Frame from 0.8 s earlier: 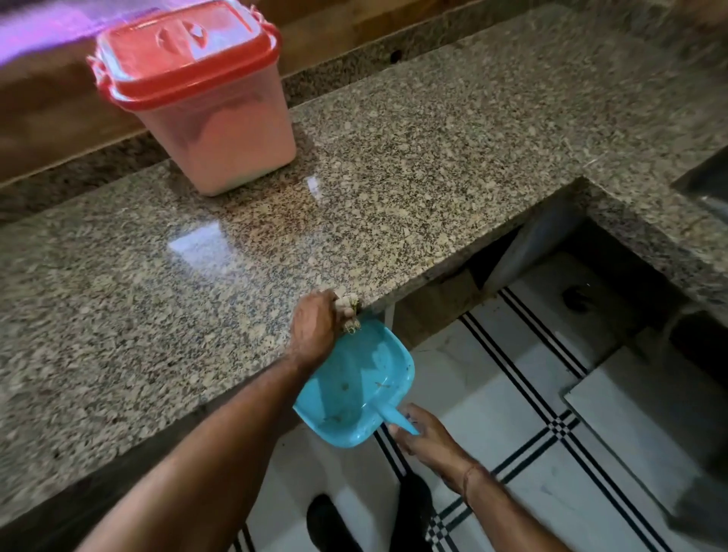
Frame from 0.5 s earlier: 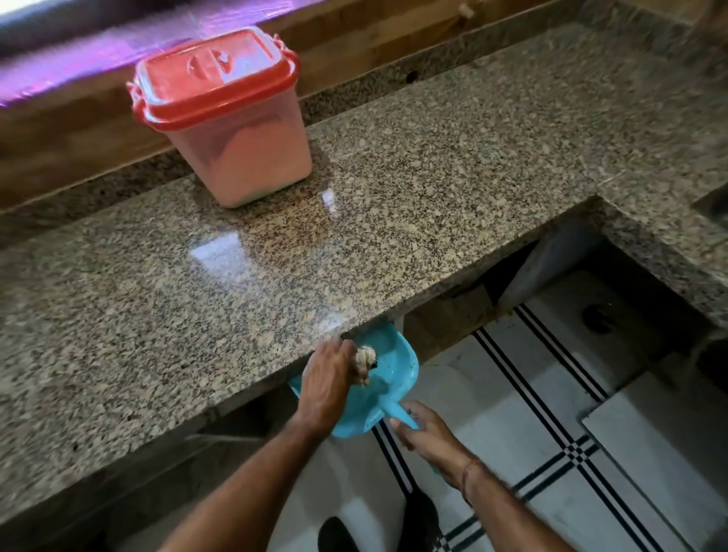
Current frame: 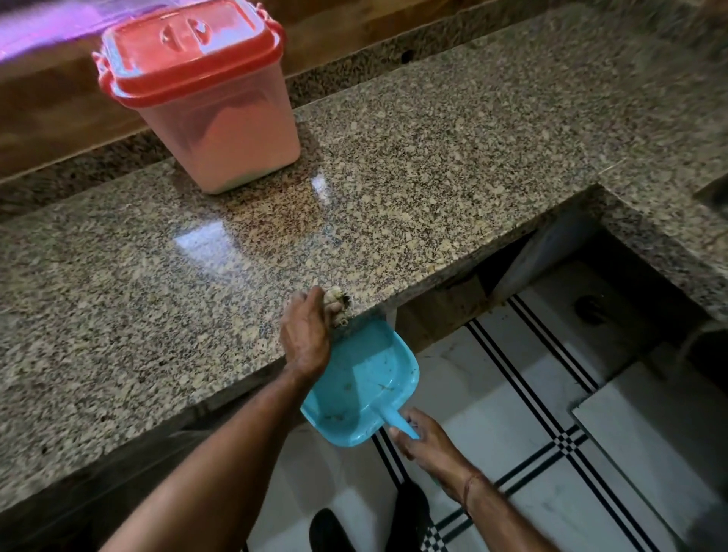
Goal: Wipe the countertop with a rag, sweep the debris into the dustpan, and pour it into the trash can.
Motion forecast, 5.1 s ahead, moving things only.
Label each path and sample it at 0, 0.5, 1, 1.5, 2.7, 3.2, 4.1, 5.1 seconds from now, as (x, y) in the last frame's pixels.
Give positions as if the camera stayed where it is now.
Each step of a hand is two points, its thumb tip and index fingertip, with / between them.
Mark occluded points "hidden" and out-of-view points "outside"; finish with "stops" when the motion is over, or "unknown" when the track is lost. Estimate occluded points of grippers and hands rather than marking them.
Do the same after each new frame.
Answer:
blue plastic dustpan: (362, 382) (353, 388) (361, 380) (350, 387) (244, 486) outside outside outside
crumpled patterned rag: (334, 302) (350, 313) (335, 354) (340, 302) (207, 463) outside outside outside
left hand: (325, 300)/(321, 303) (347, 301)/(336, 307) (339, 366)/(324, 362) (339, 301)/(328, 304) (208, 459)/(203, 470) outside outside outside
right hand: (391, 428)/(393, 432) (391, 430)/(390, 428) (383, 420)/(388, 424) (379, 433)/(380, 431) (296, 521)/(299, 520) outside outside outside

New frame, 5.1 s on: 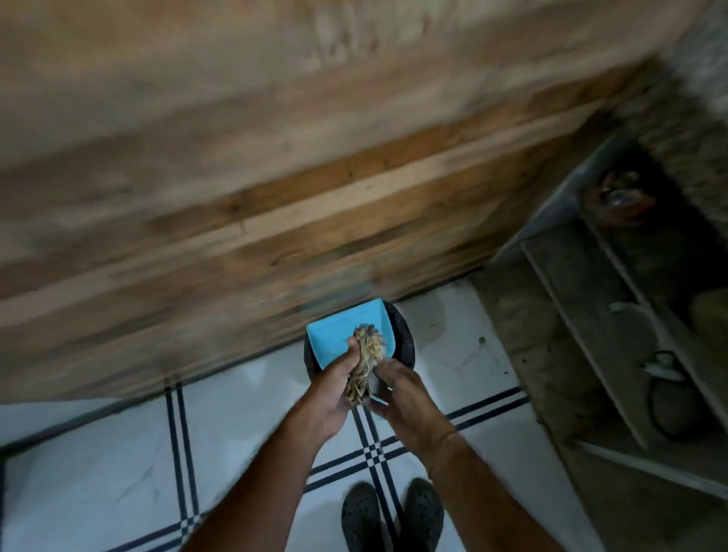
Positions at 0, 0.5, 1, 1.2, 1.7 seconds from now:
crumpled patterned rag: (364, 363) (659, 407) outside outside outside
left hand: (354, 342)/(376, 351) outside/(632, 335) outside outside outside
right hand: (376, 363)/(362, 364) outside/(677, 415) outside outside outside

